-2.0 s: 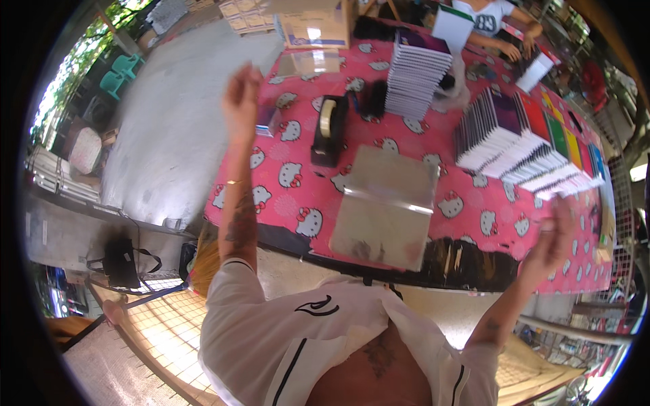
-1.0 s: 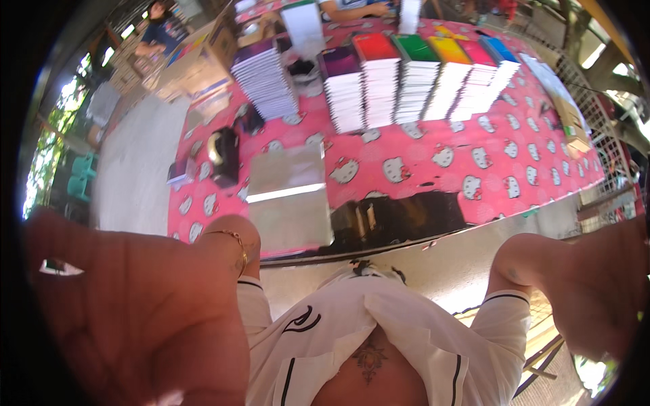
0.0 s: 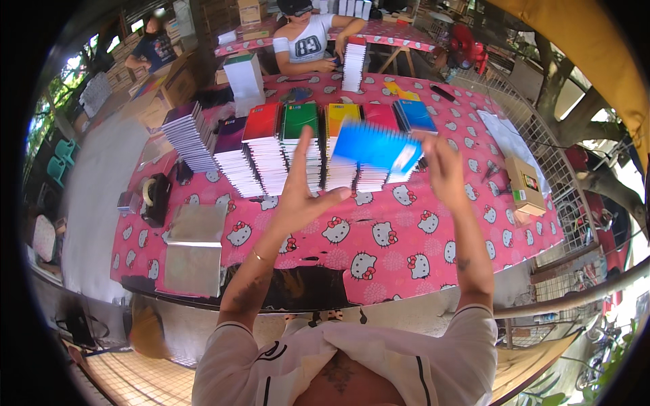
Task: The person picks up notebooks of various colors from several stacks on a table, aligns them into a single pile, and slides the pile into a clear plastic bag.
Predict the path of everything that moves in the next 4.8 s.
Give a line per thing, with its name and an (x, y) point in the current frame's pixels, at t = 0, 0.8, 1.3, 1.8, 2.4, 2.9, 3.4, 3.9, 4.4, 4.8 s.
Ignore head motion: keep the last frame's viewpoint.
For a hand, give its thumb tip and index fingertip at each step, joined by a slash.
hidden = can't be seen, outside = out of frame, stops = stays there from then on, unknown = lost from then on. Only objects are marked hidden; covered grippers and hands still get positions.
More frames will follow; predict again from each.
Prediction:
blue spiral notebook: (377, 148) (357, 274) (357, 274) (357, 274) (357, 274) (357, 274) (357, 274) (357, 274) (357, 274) hidden
pink spiral notebook: (381, 116) (379, 120) (359, 262) (359, 272) hidden hidden hidden hidden hidden hidden
yellow spiral notebook: (343, 116) (345, 120) (341, 255) (341, 268) hidden hidden hidden hidden hidden hidden
green spiral notebook: (301, 120) (301, 120) (301, 120) (301, 120) (356, 261) (356, 261) (356, 261) (356, 261) (356, 261) hidden
red spiral notebook: (261, 122) (261, 122) (261, 122) (264, 119) (338, 276) (337, 275) (339, 277) (335, 281) stops
purple spiral notebook: (230, 135) (230, 135) (230, 135) (230, 135) (230, 135) (230, 135) (230, 135) (231, 137) (324, 223) (322, 264)
blue spiral notebook: (416, 116) (416, 116) (416, 116) (416, 116) (416, 116) (416, 116) (416, 116) (416, 116) (428, 137) (373, 251)
left hand: (339, 186)/(331, 154) (340, 145)/(343, 124) (362, 218)/(353, 215) (268, 135)/(270, 112) (345, 251)/(335, 253) (258, 139)/(261, 125) (352, 256)/(340, 254) (223, 161)/(225, 147) (301, 212)/(304, 194) (327, 235)/(321, 227)
right hand: (420, 148)/(411, 137) (389, 140)/(383, 129) (378, 255)/(369, 252) (310, 153)/(303, 132) (366, 245)/(366, 233) (304, 151)/(300, 136) (379, 235)/(372, 226) (410, 184)/(411, 172) (438, 144)/(441, 136) (372, 264)/(375, 244)

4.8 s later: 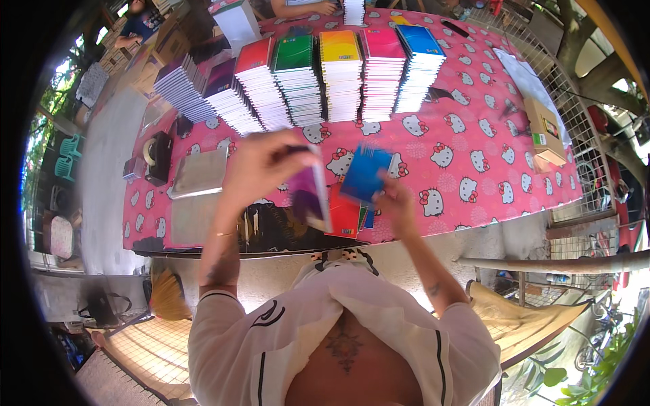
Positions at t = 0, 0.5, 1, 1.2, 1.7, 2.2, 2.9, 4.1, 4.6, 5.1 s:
bundle of assorted spiral notebooks: (347, 217) (350, 200) (325, 213) (297, 229) (283, 211) (283, 211) (284, 210) (219, 210) (198, 198) (198, 197)
red spiral notebook: (343, 218) (343, 218) (343, 218) (330, 248) hidden hidden hidden hidden hidden hidden
purple spiral notebook: (309, 193) (346, 186) (326, 205) (298, 223) hidden hidden hidden hidden hidden hidden
blue spiral notebook: (366, 175) (364, 192) (298, 212) (227, 231) hidden hidden hidden hidden hidden hidden
left hand: (316, 162)/(309, 153) (336, 202)/(331, 185) (301, 229)/(302, 199) (285, 246)/(286, 229) (283, 224)/(274, 182) (287, 228)/(276, 190) (287, 232)/(281, 197) (212, 202)/(216, 194) (195, 190)/(197, 195) (187, 191)/(193, 196)
right hand: (376, 197)/(379, 175) (367, 195)/(376, 185) (337, 209)/(349, 199) (308, 220)/(308, 209) (280, 221)/(305, 185) (278, 223)/(302, 184) (278, 227)/(296, 194) (245, 206)/(251, 186) (230, 210)/(227, 180) (219, 188)/(222, 191)

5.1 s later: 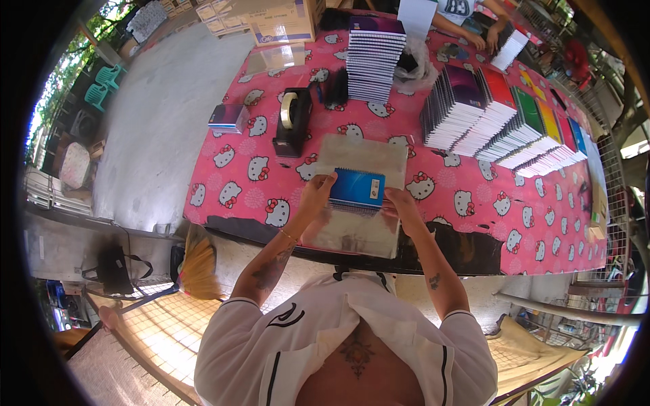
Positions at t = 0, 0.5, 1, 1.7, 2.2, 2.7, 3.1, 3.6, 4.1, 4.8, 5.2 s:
clear plastic wrapping sheet: (355, 201) (355, 201) (357, 206) (356, 194) (359, 185) (361, 188) (359, 190) (357, 189) (356, 187) (355, 187) (360, 187)
left hand: (333, 176)/(329, 181) (329, 178)/(331, 177) (327, 223)/(328, 220) (322, 171)/(325, 169) (363, 152)/(362, 149) (360, 166)/(361, 164) (358, 197)/(363, 191) (358, 208)/(361, 186) (306, 190)/(303, 172) (270, 154)/(268, 153) (362, 190)/(352, 191)
right hand: (389, 189)/(382, 191) (390, 192)/(385, 191) (377, 228)/(376, 219) (344, 220)/(348, 197) (346, 219)/(349, 198) (349, 218)/(350, 196) (344, 218)/(347, 196) (367, 209)/(367, 186) (369, 207)/(369, 193) stops

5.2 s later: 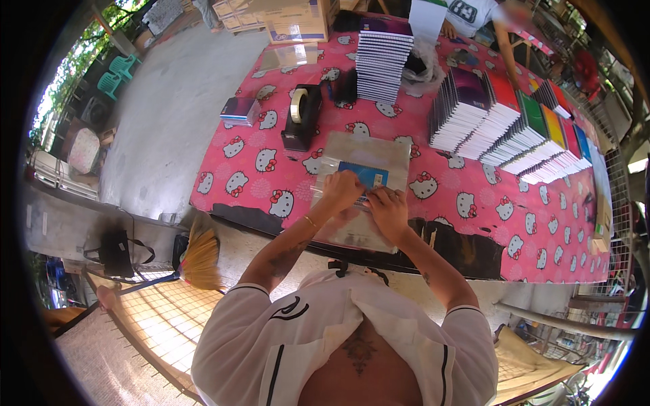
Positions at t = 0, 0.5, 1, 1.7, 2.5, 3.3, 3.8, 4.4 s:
bundle of assorted spiral notebooks: (363, 180) (363, 181) (362, 186) (361, 185) (359, 185) (362, 193) (364, 183) (361, 181)
left hand: (365, 186)/(354, 186) (372, 205)/(375, 194) (290, 133)/(284, 125) (325, 164)/(327, 156) (368, 168)/(377, 151) (358, 189)/(357, 177) (357, 163)/(355, 154) (278, 148)/(278, 146)
right hand: (368, 205)/(370, 194) (372, 162)/(371, 155) (378, 189)/(375, 171) (352, 189)/(354, 173) (369, 205)/(368, 181) (370, 186)/(367, 174) (370, 167)/(376, 153) (369, 169)/(375, 158)

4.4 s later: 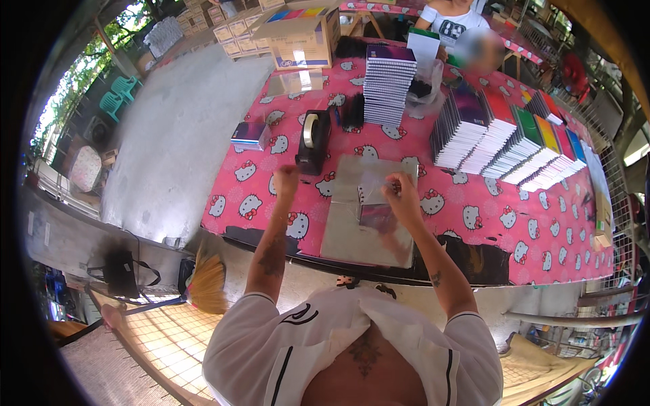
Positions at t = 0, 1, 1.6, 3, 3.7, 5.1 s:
bundle of assorted spiral notebooks: (377, 201) (377, 203) (389, 208) (385, 214) (381, 209) (387, 212)
clear plastic wrapping sheet: (377, 197) (377, 203) (390, 203) (387, 208) (382, 202) (389, 205)
left hand: (294, 171)/(294, 169) (386, 206)/(382, 174) (374, 190)/(374, 181) (376, 191)/(382, 187) (376, 197)/(379, 184) (383, 207)/(388, 177)
right hand: (385, 189)/(390, 179) (375, 221)/(361, 223) (402, 197)/(403, 183) (394, 228)/(401, 207) (380, 187)/(387, 171) (400, 200)/(404, 175)

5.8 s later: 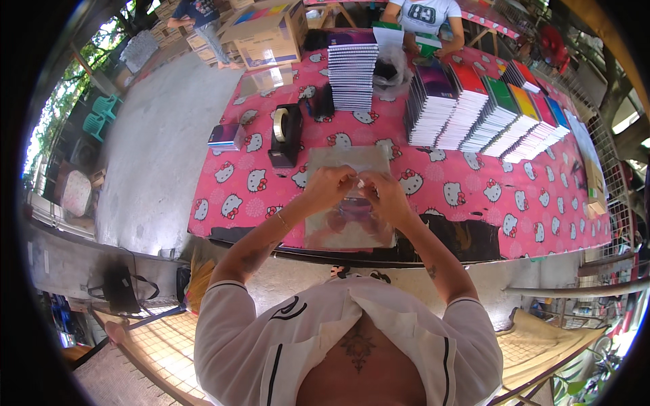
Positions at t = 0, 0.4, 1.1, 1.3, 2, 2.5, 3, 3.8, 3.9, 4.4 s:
bundle of assorted spiral notebooks: (355, 198) (361, 192) (360, 192) (360, 199) (340, 195) (222, 129) (230, 127) stops
clear plastic wrapping sheet: (355, 191) (361, 188) (361, 188) (360, 195) (340, 195) (224, 130) (230, 128) stops
left hand: (353, 188)/(352, 177) (341, 161)/(327, 145) (274, 157)/(270, 160) (355, 175)/(352, 166) (350, 204)/(344, 179) (214, 124)/(218, 134) (248, 135)/(244, 137) (383, 194)/(381, 186) stops
right hand: (363, 197)/(361, 179) (368, 183)/(375, 169) (372, 181)/(372, 166) (367, 183)/(372, 164) (389, 180)/(396, 168) (394, 191)/(402, 181) (390, 191)/(397, 183) (392, 190)/(390, 183) stops

